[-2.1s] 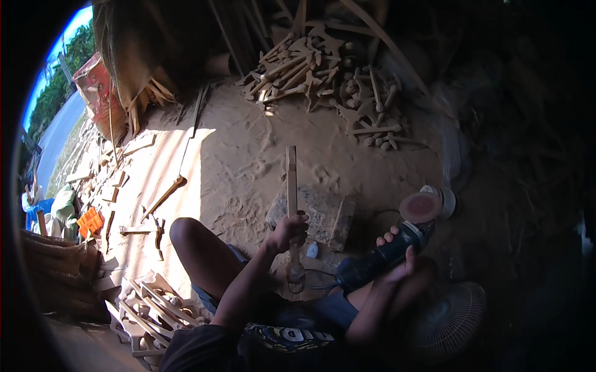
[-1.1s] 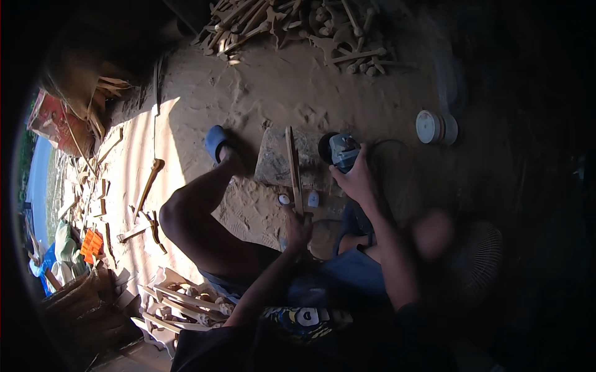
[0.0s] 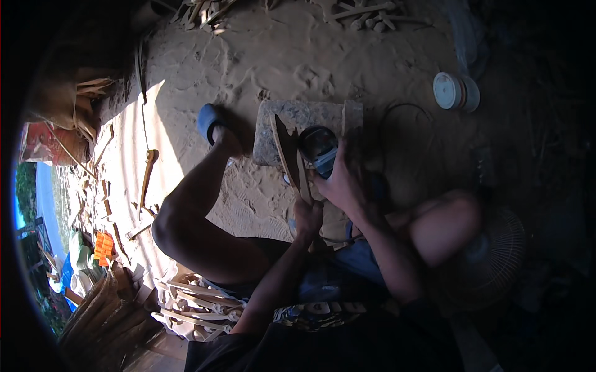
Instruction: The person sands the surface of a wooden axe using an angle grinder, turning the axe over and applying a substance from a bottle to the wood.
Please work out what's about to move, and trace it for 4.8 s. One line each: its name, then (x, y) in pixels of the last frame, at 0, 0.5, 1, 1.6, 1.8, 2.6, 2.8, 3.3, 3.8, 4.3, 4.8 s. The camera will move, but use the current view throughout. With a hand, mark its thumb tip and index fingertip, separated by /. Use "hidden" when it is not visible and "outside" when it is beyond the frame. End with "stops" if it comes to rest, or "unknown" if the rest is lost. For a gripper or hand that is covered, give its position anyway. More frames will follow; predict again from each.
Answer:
wooden axe: (303, 183) (302, 182) (288, 166) (267, 98) (232, 155) (232, 154) (229, 154) (231, 154) (230, 152) (231, 151) (231, 147)
angle grinder: (323, 156) (315, 137) (342, 130) (392, 124) (362, 130) (335, 144) stops
left hand: (318, 202)/(315, 196) (317, 204)/(316, 199) (249, 175)/(245, 158) (290, 104)/(275, 91) (306, 144)/(290, 133) (303, 136)/(293, 121) (302, 135)/(290, 121) (302, 135)/(286, 121) (302, 143)/(289, 127) stops
right hand: (312, 172)/(343, 138) (308, 158)/(334, 121) (326, 149)/(361, 117) (374, 137)/(410, 116) (350, 144)/(386, 117) (326, 155)/(351, 125) (328, 156)/(354, 128) (327, 156)/(351, 128) (328, 156)/(353, 128) (328, 160)/(349, 131) (327, 163)/(349, 130)

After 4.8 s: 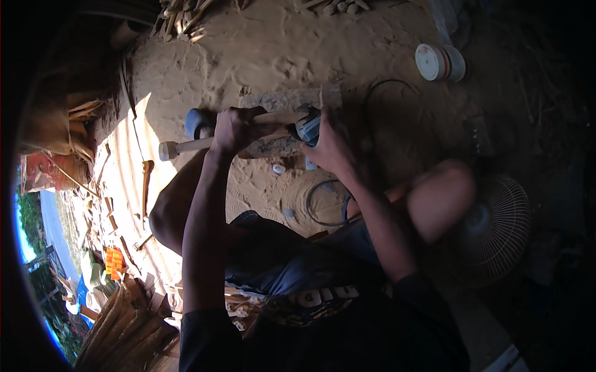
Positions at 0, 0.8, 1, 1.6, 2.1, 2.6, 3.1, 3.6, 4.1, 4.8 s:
wooden axe: (210, 142) (254, 120) (255, 121) (253, 115) (248, 114) (251, 102) (294, 118) (285, 110) (289, 109) (291, 123)
angle grinder: (310, 127) (309, 141) (303, 146) (294, 143) (283, 131) (308, 150) (328, 136) (305, 135) (297, 138) (336, 114)
left hand: (277, 127)/(264, 113) (250, 110)/(248, 109) (250, 110)/(248, 108) (250, 115)/(247, 113) (244, 115)/(241, 116) (249, 112)/(248, 97) (275, 119)/(283, 99) (281, 102)/(276, 102) (290, 107)/(277, 105) (278, 107)/(276, 108)
right hand: (306, 146)/(325, 110) (305, 158)/(324, 120) (299, 162)/(318, 120) (294, 163)/(311, 121) (282, 153)/(298, 111) (307, 174)/(323, 132) (323, 157)/(344, 117) (300, 155)/(311, 122) (294, 161)/(309, 122) (327, 130)/(346, 106)

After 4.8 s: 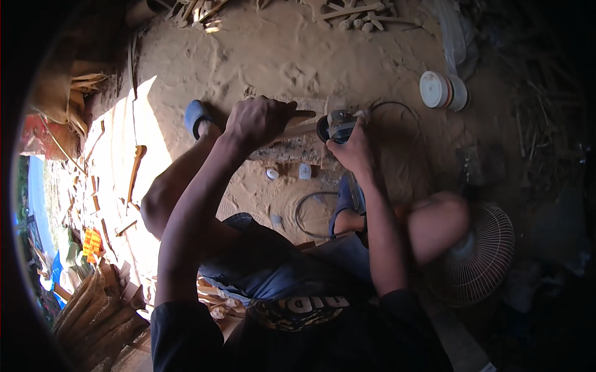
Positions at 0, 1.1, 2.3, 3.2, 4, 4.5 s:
wooden axe: (298, 130) (260, 119) (252, 130) (260, 129) (255, 114) (257, 112)
angle grinder: (341, 128) (314, 143) (291, 144) (339, 131) (284, 139) (279, 137)
left hand: (289, 113)/(286, 113) (220, 88)/(225, 106) (230, 99)/(233, 120) (216, 86)/(223, 101) (212, 91)/(223, 104) (217, 89)/(228, 102)
right hand: (330, 143)/(352, 122) (311, 163)/(330, 126) (295, 163)/(300, 122) (333, 149)/(356, 113) (280, 159)/(297, 121) (275, 155)/(290, 120)

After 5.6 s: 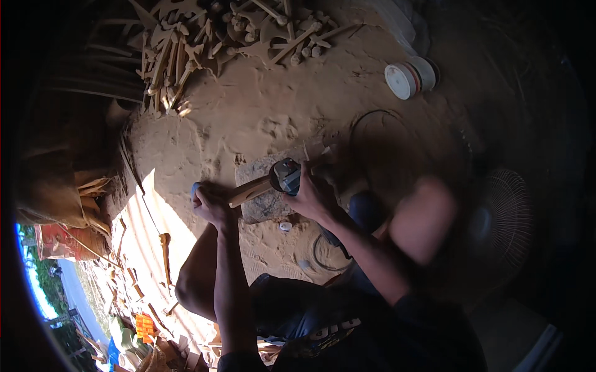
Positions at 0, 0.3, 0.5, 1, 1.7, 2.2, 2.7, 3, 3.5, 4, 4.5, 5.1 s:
wooden axe: (256, 188) (274, 184) (269, 186) (262, 190) (263, 177) (252, 173) (295, 202) (301, 197) (289, 201) (292, 203) stops
angle grinder: (291, 179) (320, 167) (309, 175) (307, 179) (384, 160) (386, 163) (364, 172) (350, 199) (342, 222) (350, 218) (349, 214) (362, 185)
left hand: (200, 185)/(211, 193) (199, 184)/(207, 197) (197, 185)/(203, 199) (196, 183)/(204, 191) (276, 169)/(276, 172) (265, 177)/(262, 180) (303, 215)/(303, 218) (309, 218)/(308, 216) (296, 225)/(297, 209) (299, 215)/(300, 207) (296, 224)/(298, 222) (294, 230)/(297, 222)
right hand: (288, 198)/(306, 164) (316, 182)/(343, 153) (303, 193)/(337, 159) (302, 200)/(322, 174) (378, 139)/(397, 130) (383, 138)/(388, 131) (352, 193)/(373, 157) (344, 218)/(358, 180) (338, 238)/(349, 203) (348, 235)/(360, 203) (350, 231)/(357, 197) (358, 200)/(368, 168)

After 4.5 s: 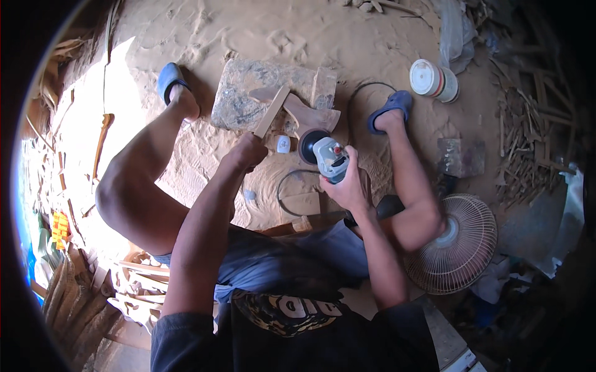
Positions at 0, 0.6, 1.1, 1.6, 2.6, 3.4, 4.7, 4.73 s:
wooden axe: (266, 123) (264, 125) (267, 125) (277, 124) (265, 130) (266, 130) (300, 150) (298, 149)
angle grinder: (332, 161) (357, 138) (357, 126) (344, 138) (328, 130) (324, 125) (355, 118) (347, 117)
left hand: (262, 147)/(263, 146) (259, 153)/(264, 146) (260, 152)/(264, 147) (271, 150)/(267, 154) (259, 155)/(258, 155) (263, 156)/(264, 157) (313, 166)/(311, 175) (312, 167)/(311, 175)
right hand: (324, 178)/(347, 148) (346, 151)/(370, 126) (352, 141)/(370, 114) (343, 155)/(355, 124) (331, 148)/(343, 118) (327, 143)/(341, 115) (341, 130)/(370, 98) (336, 130)/(363, 97)

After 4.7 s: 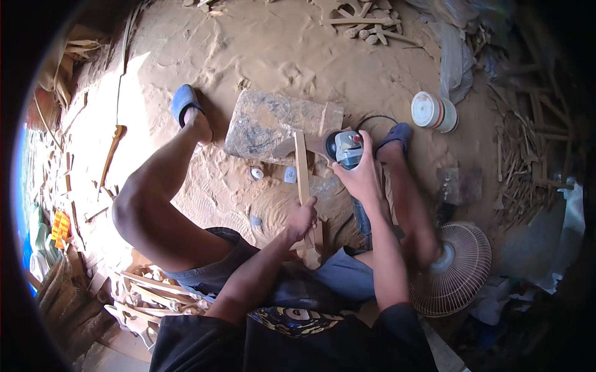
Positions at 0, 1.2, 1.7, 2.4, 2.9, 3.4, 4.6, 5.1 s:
wooden axe: (303, 179) (304, 181) (306, 179) (305, 180) (304, 179) (301, 164) (276, 148) (275, 147)
angle grinder: (349, 152) (342, 153) (324, 148) (320, 134) (327, 144) (381, 171) (356, 166) (357, 163)
left hand: (315, 197)/(314, 205) (314, 197)/(315, 206) (316, 198)/(317, 206) (316, 199)/(316, 207) (315, 198)/(315, 207) (310, 179)/(305, 176) (269, 161)/(262, 162) (272, 162)/(261, 164)
right hand: (339, 164)/(364, 133) (336, 165)/(352, 133) (320, 162)/(331, 127) (316, 147)/(328, 114) (323, 157)/(337, 125) (370, 172)/(397, 150) (344, 173)/(367, 147) (347, 172)/(367, 146)

